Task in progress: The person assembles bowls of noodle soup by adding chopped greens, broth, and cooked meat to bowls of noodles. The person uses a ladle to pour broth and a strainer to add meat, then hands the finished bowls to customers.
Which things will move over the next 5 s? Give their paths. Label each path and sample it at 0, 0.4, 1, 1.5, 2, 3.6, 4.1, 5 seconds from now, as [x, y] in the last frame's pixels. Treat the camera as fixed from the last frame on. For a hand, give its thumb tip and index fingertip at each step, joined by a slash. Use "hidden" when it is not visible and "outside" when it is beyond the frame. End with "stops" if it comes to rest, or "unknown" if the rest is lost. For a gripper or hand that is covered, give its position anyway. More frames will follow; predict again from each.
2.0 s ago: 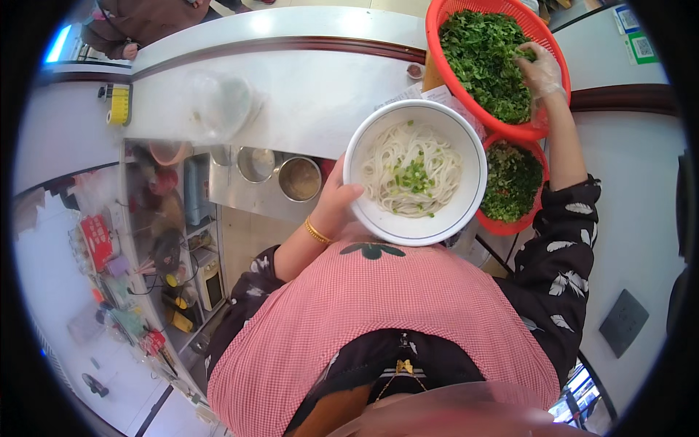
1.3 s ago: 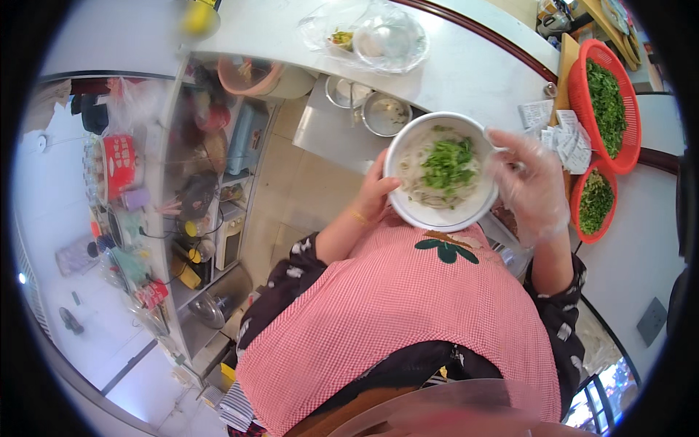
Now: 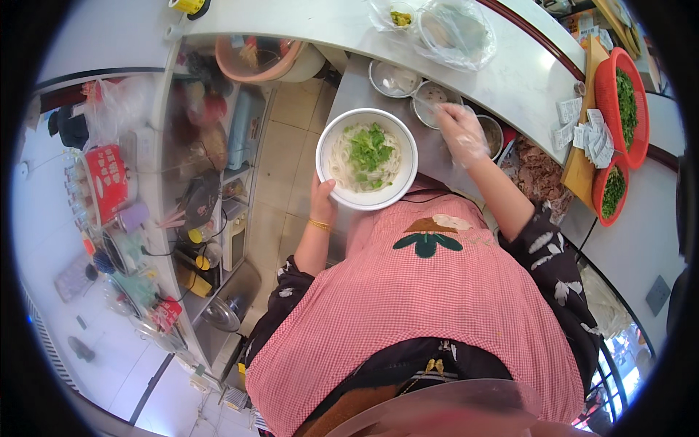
white noodle bowl: [367, 158] [375, 157] [388, 168] [391, 174] [471, 237] [538, 333] [538, 333] [517, 309]
metal seasoning spoon: [426, 105] [487, 167] [475, 158] [465, 173] hidden hidden hidden hidden
left hand: [331, 182]/[330, 159] [337, 173]/[338, 150] [345, 178]/[348, 155] [352, 184]/[350, 162] [438, 221]/[443, 197] [569, 360]/[596, 344] unknown
right hand: [436, 112]/[434, 112] [498, 182]/[496, 174] [469, 164]/[468, 167] [489, 200]/[484, 192] [503, 259]/[498, 240] [540, 334]/[543, 328] [547, 336]/[547, 337] [552, 351]/[547, 345]

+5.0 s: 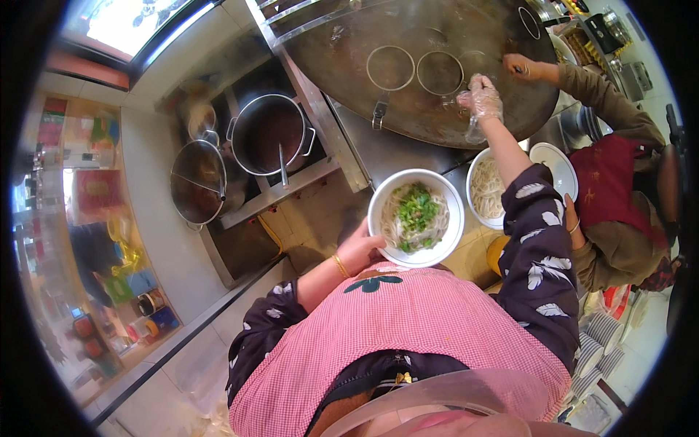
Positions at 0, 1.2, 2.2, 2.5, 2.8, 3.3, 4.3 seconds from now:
white noodle bowl: [416, 217] [438, 104] [424, 114] [415, 111] [407, 116] [363, 143] [292, 214]
mesh strainer basket with handle: [440, 73] [467, 54] [463, 57] [458, 53] [449, 57] [434, 54] [336, 52]
left hand: [384, 245]/[385, 214] [399, 114]/[402, 110] [385, 134]/[380, 119] [377, 133]/[372, 116] [371, 141]/[367, 121] [326, 178]/[324, 149] [272, 250]/[270, 223]
right hand: [475, 76]/[469, 80] [518, 193]/[515, 190] [526, 182]/[516, 173] [525, 181]/[501, 165] [530, 177]/[509, 166] [526, 72]/[515, 79] [364, 44]/[360, 41]

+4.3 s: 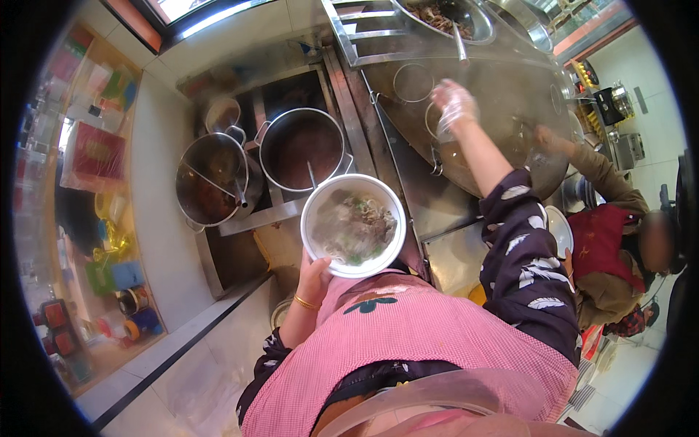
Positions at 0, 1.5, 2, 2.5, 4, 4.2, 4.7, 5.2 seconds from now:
white noodle bowl: [353, 225] [405, 135] [408, 139] [411, 132] [405, 134] [402, 134] [396, 138] [394, 136]
long metal ladle: [458, 40] [484, 128] [469, 128] [494, 139] [509, 165] [507, 180] [478, 173] [513, 180]
left hand: [326, 259]/[321, 230] [385, 160]/[372, 142] [390, 161]/[376, 145] [392, 152]/[376, 143] [384, 152]/[371, 143] [380, 154]/[369, 143] [372, 158]/[365, 147] [373, 157]/[362, 146]
right hand: [445, 82]/[440, 78] [484, 133]/[480, 136] [459, 108]/[454, 114] [512, 153]/[500, 154] [541, 217]/[524, 211] [512, 183]/[504, 187] [476, 162]/[471, 167] [538, 218]/[523, 212]

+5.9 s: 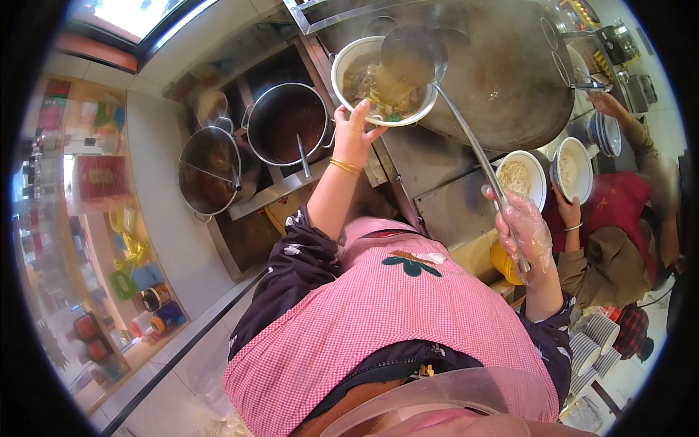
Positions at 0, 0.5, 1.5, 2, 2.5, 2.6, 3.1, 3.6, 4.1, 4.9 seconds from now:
white noodle bowl: [383, 82] [368, 85] [312, 184] [329, 310] [416, 396] [425, 406] [379, 361] [278, 311] [263, 349] [263, 349]
white noodle bowl: [520, 181] [520, 181] [520, 181] [469, 176] [440, 198] [454, 225] [418, 179] [436, 195] [433, 222] [391, 277]
long metal ladle: [459, 120] [483, 92] [463, 49] hidden hidden hidden hidden hidden hidden hidden
left hand: [366, 102]/[353, 100] [350, 109]/[347, 103] [297, 224]/[289, 208] [333, 325]/[331, 312] [418, 380]/[392, 370] [424, 390]/[399, 381] [394, 357]/[367, 350] [307, 310]/[284, 297] [315, 316]/[314, 275] [400, 294]/[349, 266]
right hand: [506, 207]/[490, 196] [539, 161]/[515, 154] [478, 67]/[476, 55] [453, 149]/[447, 145] [406, 145]/[394, 132] [422, 154]/[404, 144] [392, 118]/[379, 118] [426, 135]/[411, 134] [442, 159]/[430, 160] [264, 75]/[247, 85]

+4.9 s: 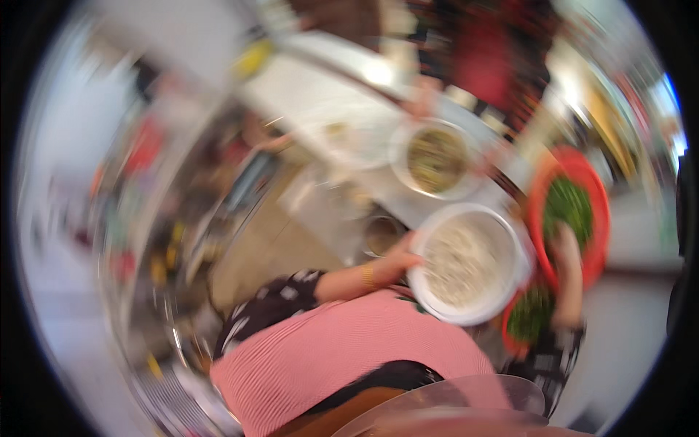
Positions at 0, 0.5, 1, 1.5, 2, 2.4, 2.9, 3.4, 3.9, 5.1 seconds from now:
white noodle bowl: [464, 263] [429, 256] [423, 252] [394, 228] [321, 230] [288, 236] [301, 229] [305, 222] [299, 218] [323, 216]
handful of chopped greens: [561, 227] [540, 218] [511, 206] [472, 192] [390, 321] stops
metal seasoning spoon: hidden hidden hidden hidden hidden [370, 245] [379, 234] [383, 229] [341, 193] hidden
left hand: [426, 261]/[441, 235] [410, 257]/[416, 229] [408, 242]/[417, 223] [383, 220]/[392, 204] [286, 240]/[305, 232] [252, 244]/[268, 235] [263, 236]/[279, 227] [268, 228]/[284, 220] [268, 227]/[276, 213] [286, 209]/[299, 200]
right hand: [549, 236]/[549, 223] [549, 218]/[552, 208] [548, 212]/[551, 196] [454, 217]/[460, 188] [327, 257]/[319, 241] [378, 245]/[393, 242] [382, 244]/[388, 246] [391, 245]/[396, 243] [347, 203]/[349, 198] [377, 215]/[389, 207]

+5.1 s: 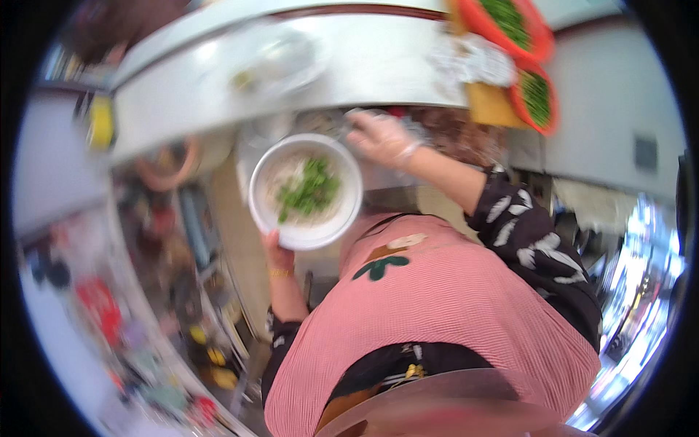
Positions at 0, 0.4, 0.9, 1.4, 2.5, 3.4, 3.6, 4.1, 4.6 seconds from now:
white noodle bowl: [306, 191] [443, 196] [491, 217] [472, 217] [493, 230] [595, 283] [598, 309] [592, 328] [594, 326]
mesh strainer basket with handle: hidden hidden [627, 325] [627, 325] [588, 286] [618, 359] hidden hidden hidden
left hand: [274, 225]/[269, 204] [410, 183]/[424, 175] [476, 154]/[487, 174] [450, 153]/[472, 168] [458, 174]/[480, 178] [605, 253]/[595, 234] [610, 275]/[595, 264] [611, 289]/[594, 286] [616, 284]/[602, 274]
right hand: [356, 138]/[356, 122] [460, 235]/[459, 232] [470, 288]/[472, 282] [506, 302]/[510, 297] [558, 299]/[559, 300] [545, 424]/[541, 411] outside/[532, 429] outside/[530, 424] outside/[529, 429]

